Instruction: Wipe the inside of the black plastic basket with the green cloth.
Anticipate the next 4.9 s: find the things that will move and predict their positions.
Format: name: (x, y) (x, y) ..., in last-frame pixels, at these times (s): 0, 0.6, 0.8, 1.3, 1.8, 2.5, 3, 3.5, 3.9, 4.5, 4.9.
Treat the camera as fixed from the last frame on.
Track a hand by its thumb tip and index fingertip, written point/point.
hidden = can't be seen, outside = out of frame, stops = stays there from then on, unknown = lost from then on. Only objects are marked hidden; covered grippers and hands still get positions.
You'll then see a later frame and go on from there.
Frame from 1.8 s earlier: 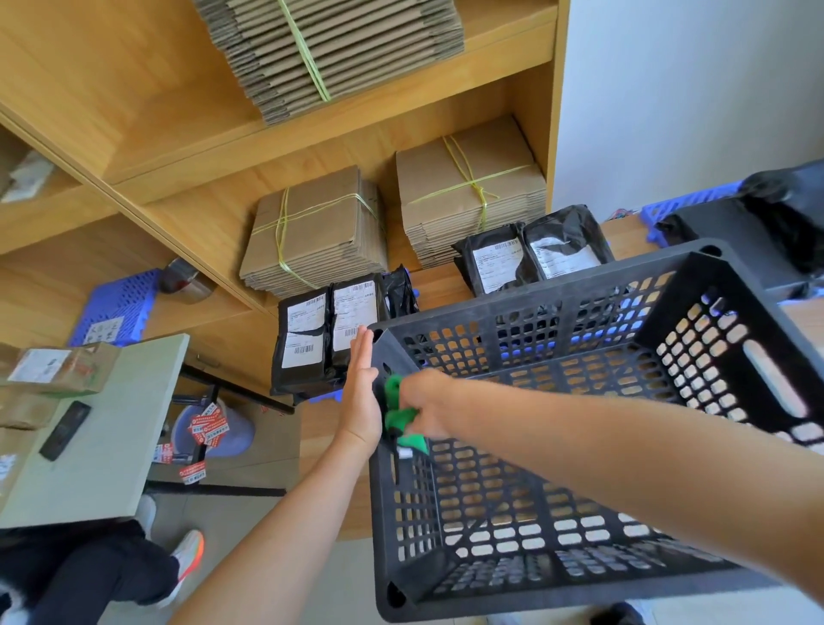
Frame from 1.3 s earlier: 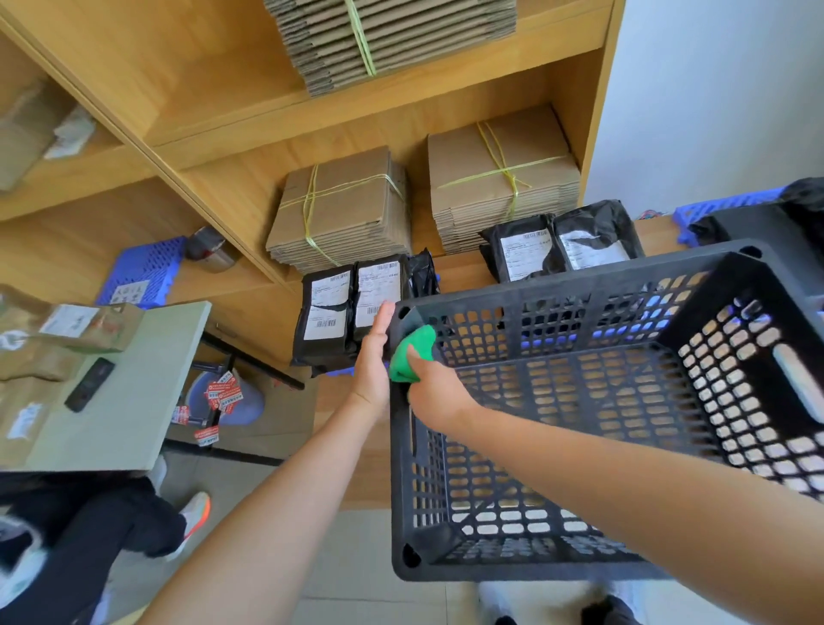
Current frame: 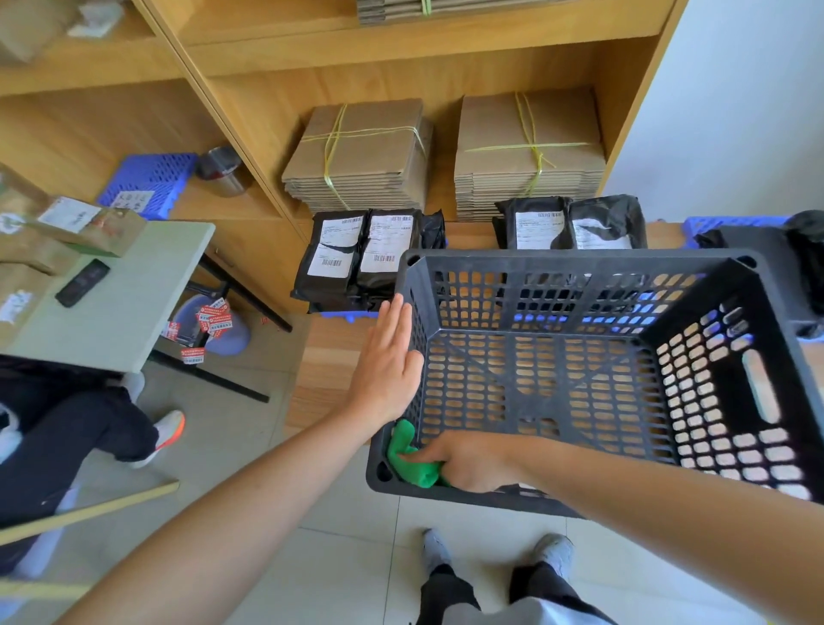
green cloth: (409, 457) (422, 460) (424, 459) (488, 471) (582, 481) (654, 483) (496, 474) (438, 469) (546, 480) (673, 496) (631, 492)
left hand: (409, 343)/(405, 302) (411, 345)/(405, 303) (410, 346)/(408, 302) (415, 350)/(413, 301) (437, 299)/(427, 247) (437, 296)/(426, 247) stops
right hand: (455, 457)/(396, 454) (454, 465)/(420, 456) (459, 463)/(421, 456) (533, 465)/(486, 471) (633, 473)/(582, 478) (666, 494)/(670, 488) (485, 470)/(495, 476) (468, 472)/(436, 464) (585, 466)/(542, 474) (709, 485)/(688, 483) (641, 477)/(622, 467)

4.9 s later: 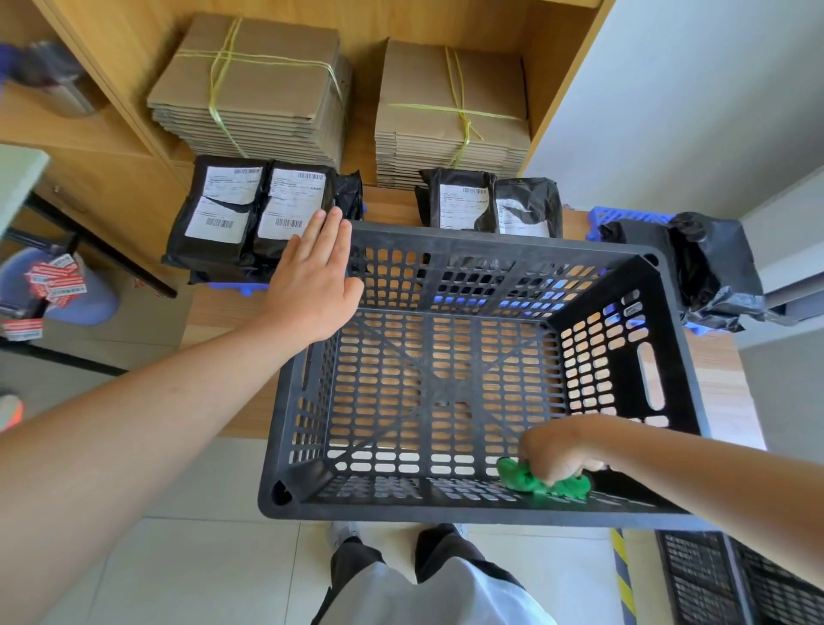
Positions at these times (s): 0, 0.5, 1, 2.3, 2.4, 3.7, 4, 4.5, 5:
green cloth: (538, 479) (340, 476) (430, 479) (381, 484) (343, 484) (366, 463) (362, 469) (371, 478) (397, 472)
right hand: (548, 467)/(530, 454) (352, 455)/(356, 472) (482, 456)/(424, 472) (433, 468)/(382, 480) (396, 461)/(338, 469) (411, 461)/(371, 461) (411, 461)/(366, 463) (427, 456)/(368, 475) (449, 463)/(402, 458)

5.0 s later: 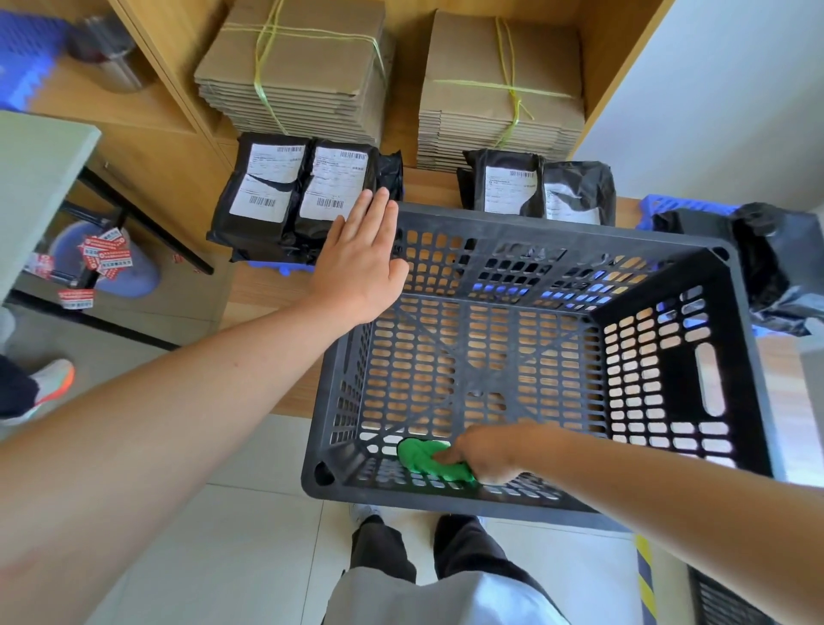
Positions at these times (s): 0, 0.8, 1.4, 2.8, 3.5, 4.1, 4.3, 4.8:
green cloth: (433, 460) (466, 458) (492, 473) (483, 463) (539, 469) (588, 483) (571, 477) (545, 466)
right hand: (487, 455)/(438, 446) (516, 457)/(473, 452) (553, 461)/(488, 464) (535, 467)/(480, 456) (587, 457)/(537, 460) (634, 492)/(611, 486) (628, 470)/(577, 464) (585, 459)/(553, 453)

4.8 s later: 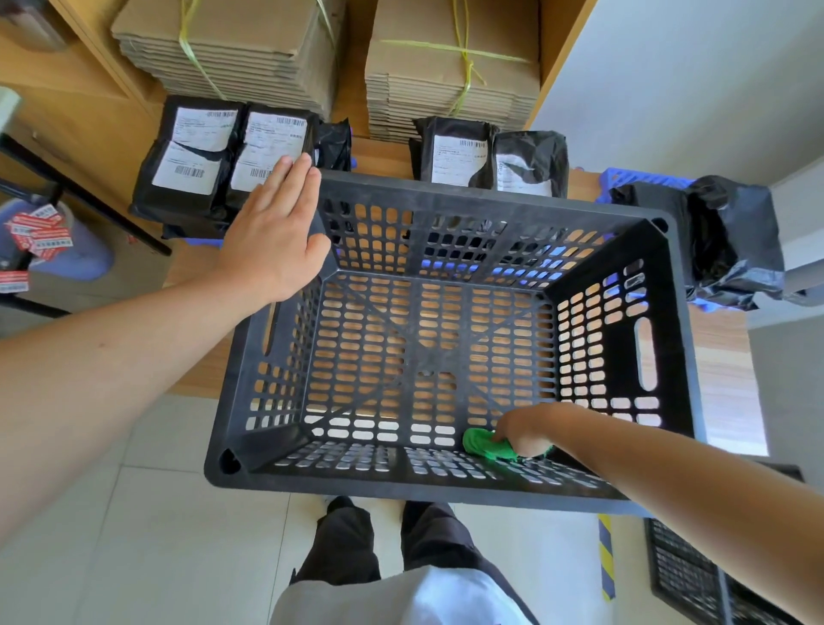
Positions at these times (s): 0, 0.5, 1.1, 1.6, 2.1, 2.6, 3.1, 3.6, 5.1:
green cloth: (491, 445) (503, 446) (505, 443) (551, 454) (623, 469) (574, 459) (561, 452) (551, 446) (619, 397)
left hand: (316, 226)/(308, 165) (317, 225)/(309, 164) (318, 224)/(309, 162) (318, 224)/(310, 164) (320, 221)/(308, 161) (320, 223)/(308, 163) (319, 224)/(309, 163) (320, 225)/(308, 161) (401, 238)/(395, 169)
right hand: (528, 437)/(499, 431) (501, 454)/(481, 443) (536, 436)/(500, 439) (588, 439)/(539, 453) (667, 458)/(624, 469) (593, 452)/(606, 461) unknown

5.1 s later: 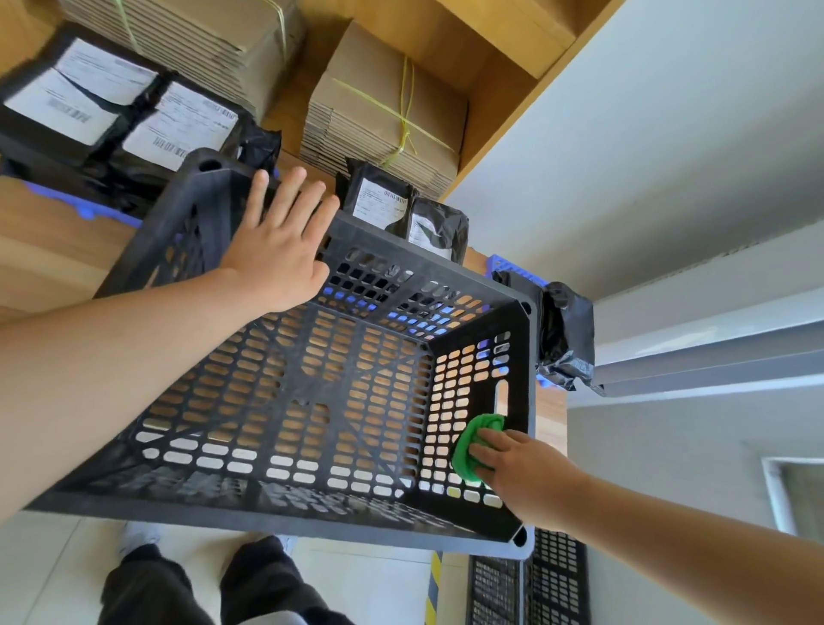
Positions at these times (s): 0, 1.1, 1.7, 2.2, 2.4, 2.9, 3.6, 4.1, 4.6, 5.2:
green cloth: (475, 446) (424, 414) (481, 414) (449, 404) (433, 404) (422, 397) (460, 374) (468, 359) (431, 369) (430, 359)
left hand: (314, 258)/(325, 193) (321, 251)/(329, 192) (320, 255)/(327, 193) (320, 253)/(326, 192) (319, 248)/(326, 192) (328, 241)/(328, 190) stops
right hand: (501, 480)/(465, 454) (445, 430)/(434, 422) (507, 433)/(486, 426) (475, 419)/(466, 416) (457, 414)/(449, 410) (436, 409)/(430, 403) (486, 375)/(482, 377) (496, 367)/(487, 368) (450, 377)/(450, 375) (450, 359)/(441, 360)

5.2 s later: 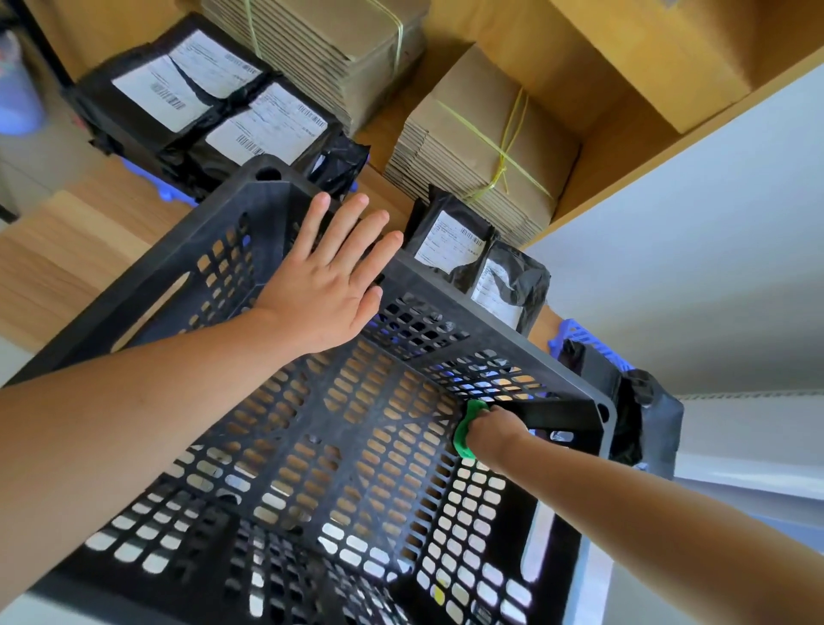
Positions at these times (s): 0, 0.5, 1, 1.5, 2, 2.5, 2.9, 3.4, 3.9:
green cloth: (467, 428) (521, 430) (547, 448) (516, 552) outside (465, 580) (505, 456) (491, 430) (488, 469)
left hand: (379, 282)/(390, 222) (376, 282)/(388, 221) (378, 286)/(390, 224) (377, 285)/(392, 223) (378, 288)/(393, 223) (377, 288)/(392, 225) (376, 286)/(391, 226) (378, 286)/(392, 225) (385, 299)/(403, 235)
right hand: (490, 437)/(480, 432) (557, 436)/(542, 437) (571, 475)/(558, 466) (544, 599)/(525, 575) outside (497, 611)/(491, 594) (530, 481)/(517, 470) (516, 454)/(503, 445) (507, 501)/(496, 484)

